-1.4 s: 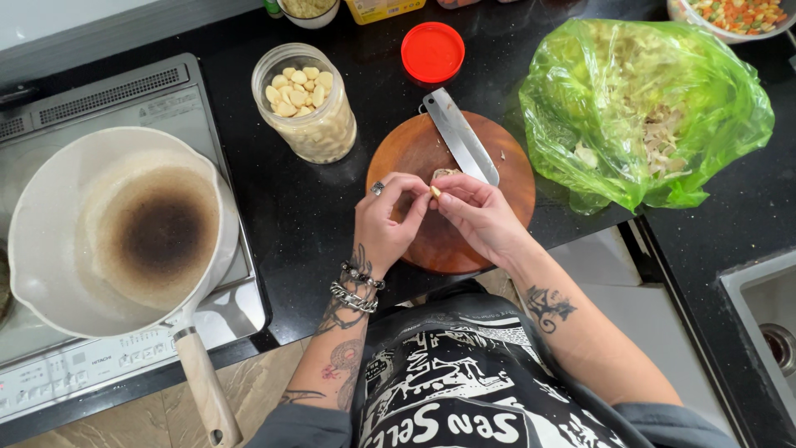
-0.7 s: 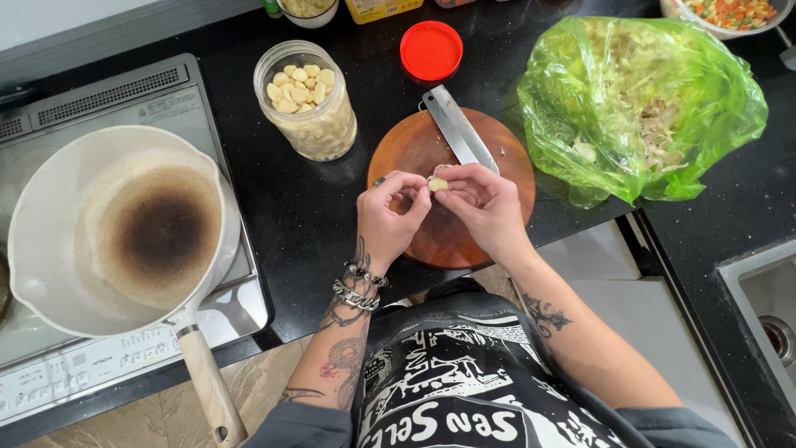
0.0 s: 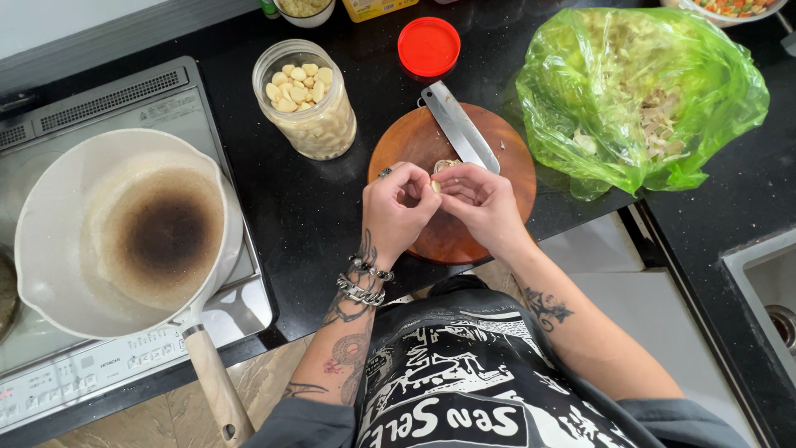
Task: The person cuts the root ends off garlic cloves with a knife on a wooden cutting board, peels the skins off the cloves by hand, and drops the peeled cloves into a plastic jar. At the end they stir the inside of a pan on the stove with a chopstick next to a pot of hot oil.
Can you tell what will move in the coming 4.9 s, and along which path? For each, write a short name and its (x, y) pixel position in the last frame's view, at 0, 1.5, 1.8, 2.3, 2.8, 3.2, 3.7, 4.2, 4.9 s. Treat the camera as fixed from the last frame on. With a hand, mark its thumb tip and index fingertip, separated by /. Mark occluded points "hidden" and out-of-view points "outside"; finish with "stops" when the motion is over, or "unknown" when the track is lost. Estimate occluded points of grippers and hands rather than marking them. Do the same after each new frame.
garlic clove: (435, 187) (441, 188) (438, 188) (438, 181) (446, 183) (461, 178) (485, 172) (631, 161) (615, 134)
left hand: (433, 186)/(426, 188) (433, 186)/(426, 187) (430, 181)/(431, 184) (434, 181)/(429, 181) (432, 178)/(431, 179) (426, 172)/(429, 175) (432, 181)/(437, 187) (628, 111)/(618, 112) (618, 137)/(618, 123)
right hand: (438, 197)/(437, 179) (443, 198)/(441, 178) (441, 198)/(440, 178) (446, 188)/(442, 173) (456, 187)/(454, 176) (477, 174)/(470, 171) (500, 177)/(492, 170) (646, 168)/(641, 157) (622, 141)/(604, 135)

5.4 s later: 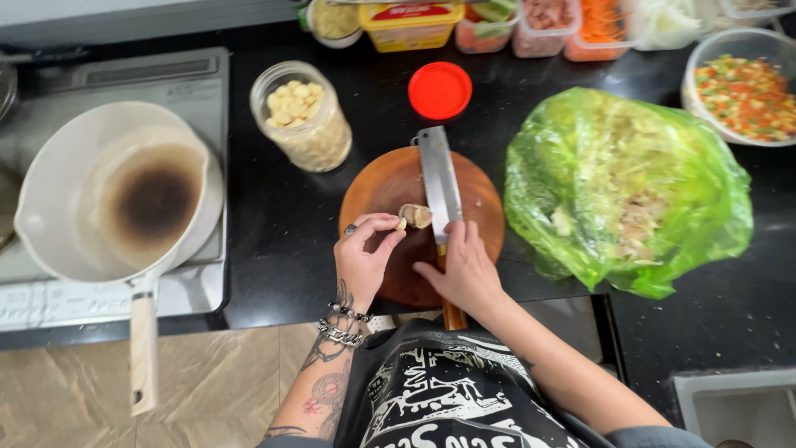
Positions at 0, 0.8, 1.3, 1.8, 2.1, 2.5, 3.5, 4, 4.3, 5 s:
garlic clove: (402, 224) (388, 236) (392, 236) (392, 236) (391, 236) (386, 222) (376, 218) hidden hidden hidden
wooden-handled kitchen knife: (443, 205) (397, 203) (393, 210) (390, 208) (387, 210) (383, 211) (445, 208) (472, 207) (477, 216) (477, 216)
left hand: (402, 231)/(395, 221) (388, 241)/(383, 239) (389, 241)/(386, 240) (391, 240)/(387, 238) (391, 239)/(387, 238) (382, 225)/(380, 223) (378, 232)/(379, 212) (388, 228)/(390, 212) (405, 231)/(399, 195) (405, 230)/(393, 192)
right hand: (422, 263)/(449, 232) (413, 265)/(420, 252) (409, 265)/(415, 256) (410, 262)/(418, 255) (411, 262)/(418, 252) (402, 263)/(412, 250) (466, 268)/(482, 243) (479, 254)/(495, 239) (490, 211)/(502, 203) (616, 193)/(618, 193)

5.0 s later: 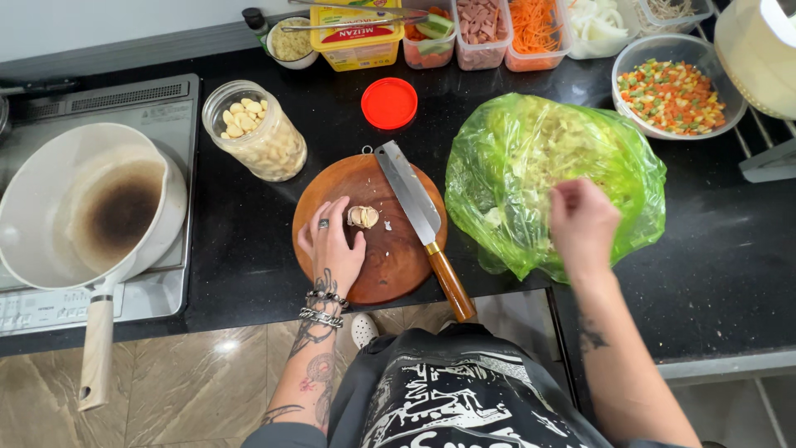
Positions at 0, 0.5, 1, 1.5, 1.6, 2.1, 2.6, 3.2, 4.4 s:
black chopsticks: hidden hidden outside outside outside outside outside outside (172, 210)
left hand: (360, 234)/(345, 198) (335, 253)/(313, 222) (280, 339)/(273, 312) (4, 379)/(2, 370) outside outside outside outside outside
right hand: (553, 190)/(556, 190) (584, 205)/(594, 210) unknown

